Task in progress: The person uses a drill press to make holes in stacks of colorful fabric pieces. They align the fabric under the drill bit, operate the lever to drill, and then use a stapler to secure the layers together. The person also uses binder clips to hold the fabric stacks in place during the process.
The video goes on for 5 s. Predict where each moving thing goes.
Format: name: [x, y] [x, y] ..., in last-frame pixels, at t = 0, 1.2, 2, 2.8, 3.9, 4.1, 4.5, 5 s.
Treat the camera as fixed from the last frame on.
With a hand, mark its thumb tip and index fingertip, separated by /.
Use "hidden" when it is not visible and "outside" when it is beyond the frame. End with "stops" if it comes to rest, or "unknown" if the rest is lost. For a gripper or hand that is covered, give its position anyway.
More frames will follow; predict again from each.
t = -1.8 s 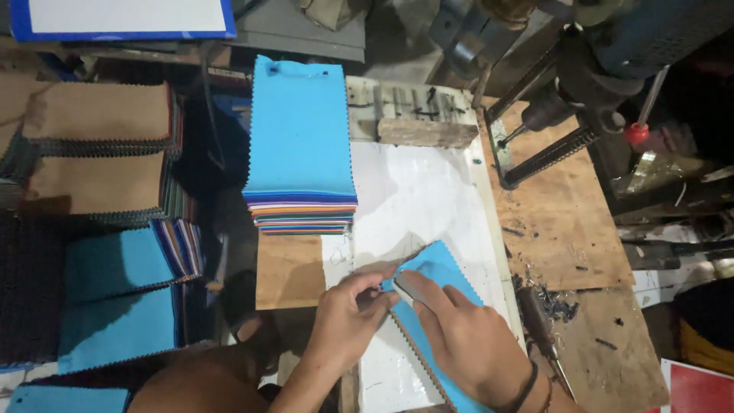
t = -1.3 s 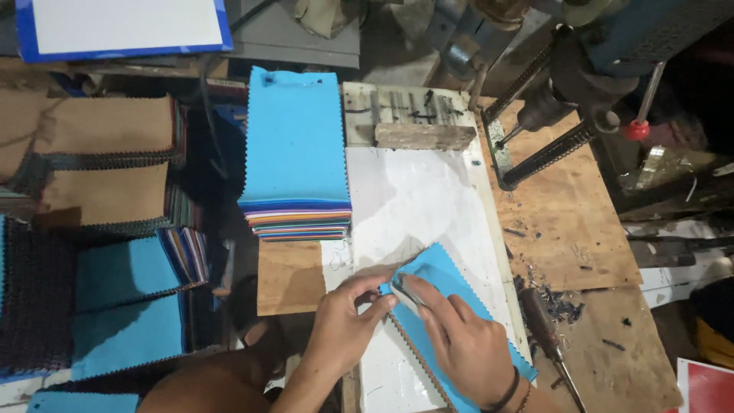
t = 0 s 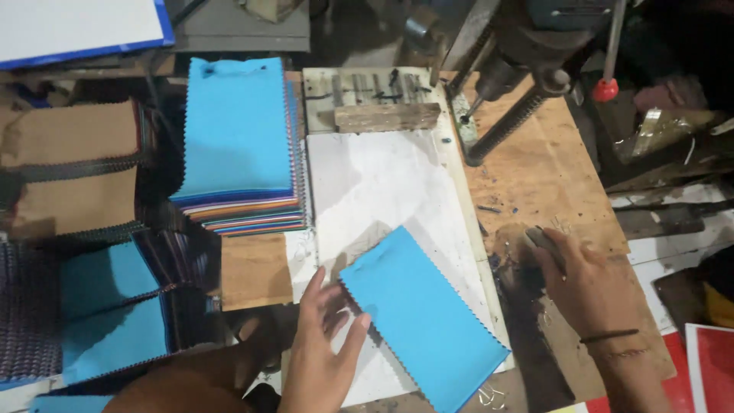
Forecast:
blue-topped fabric swatch stack with binder clip: [422, 318] [432, 275] [430, 279] [427, 246] [421, 172] [414, 159] [411, 153] [407, 153]
gray stapler: [553, 252] [597, 255] stops
left hand: [363, 315]/[322, 273] [426, 324]/[383, 271] [397, 365]/[396, 334] [380, 337]/[347, 302] [376, 216]/[375, 188] [371, 200]/[369, 171] [369, 195]/[365, 165] [370, 195]/[369, 165]
right hand: [540, 252]/[549, 234] [459, 350]/[469, 297] [486, 245]/[466, 220] [511, 227]/[495, 208] [480, 145]/[486, 170] [472, 134]/[474, 152] [469, 133]/[477, 150] [471, 149]/[466, 136]

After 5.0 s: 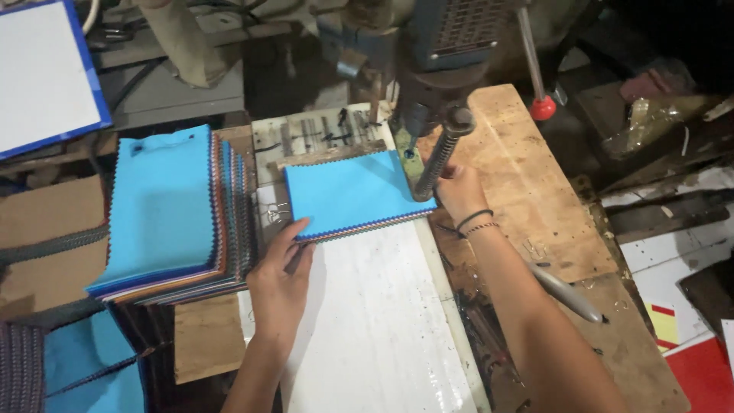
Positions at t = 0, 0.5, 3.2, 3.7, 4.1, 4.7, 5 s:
drill press lever with red knobs: [532, 60] [532, 60] hidden outside outside outside outside
left hand: [313, 249]/[306, 220] [310, 250]/[303, 217] [357, 233]/[321, 172] [358, 237]/[324, 175] [358, 240]/[318, 177] [360, 241]/[309, 174] [359, 241]/[309, 175]

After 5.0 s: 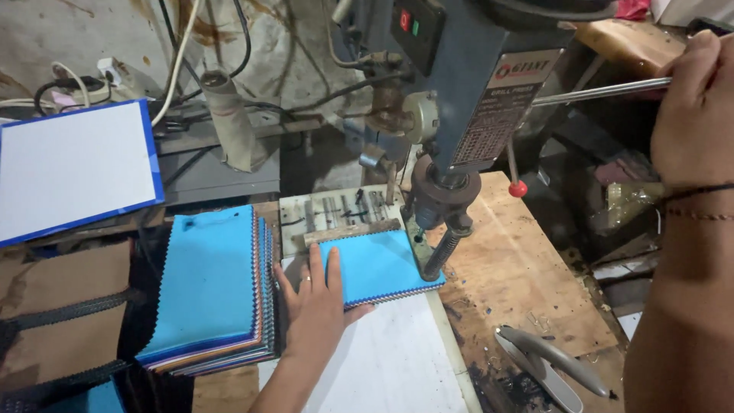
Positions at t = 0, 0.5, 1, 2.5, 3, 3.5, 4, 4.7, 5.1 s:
drill press lever with red knobs: [600, 92] [601, 108] [601, 117] [577, 118] [574, 120] [573, 122] stops
right hand: [709, 36]/[679, 73] [692, 94]/[669, 104] [691, 139]/[660, 122] [580, 113]/[616, 152] [581, 113]/[608, 154] [579, 114]/[606, 157] stops

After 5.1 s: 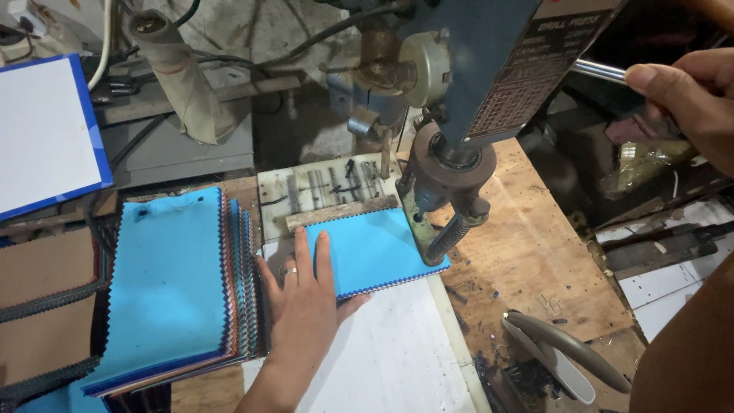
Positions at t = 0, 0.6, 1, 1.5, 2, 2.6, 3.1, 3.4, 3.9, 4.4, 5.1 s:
right hand: [624, 64]/[652, 117] [634, 65]/[658, 116] [632, 62]/[655, 114] [636, 68]/[657, 115] [635, 69]/[654, 111] [627, 72]/[650, 119] [629, 70]/[641, 124] [626, 71]/[636, 125] [624, 74]/[668, 127] [624, 70]/[691, 138] [622, 71]/[654, 133]

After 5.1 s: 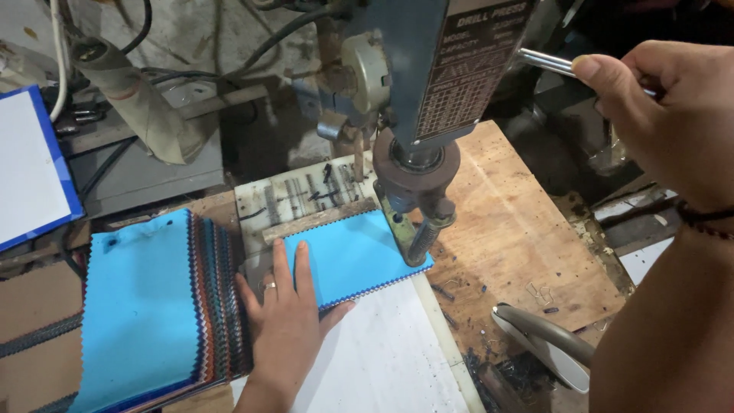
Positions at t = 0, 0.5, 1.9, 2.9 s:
right hand: [579, 55]/[619, 117] [578, 56]/[601, 109] stops

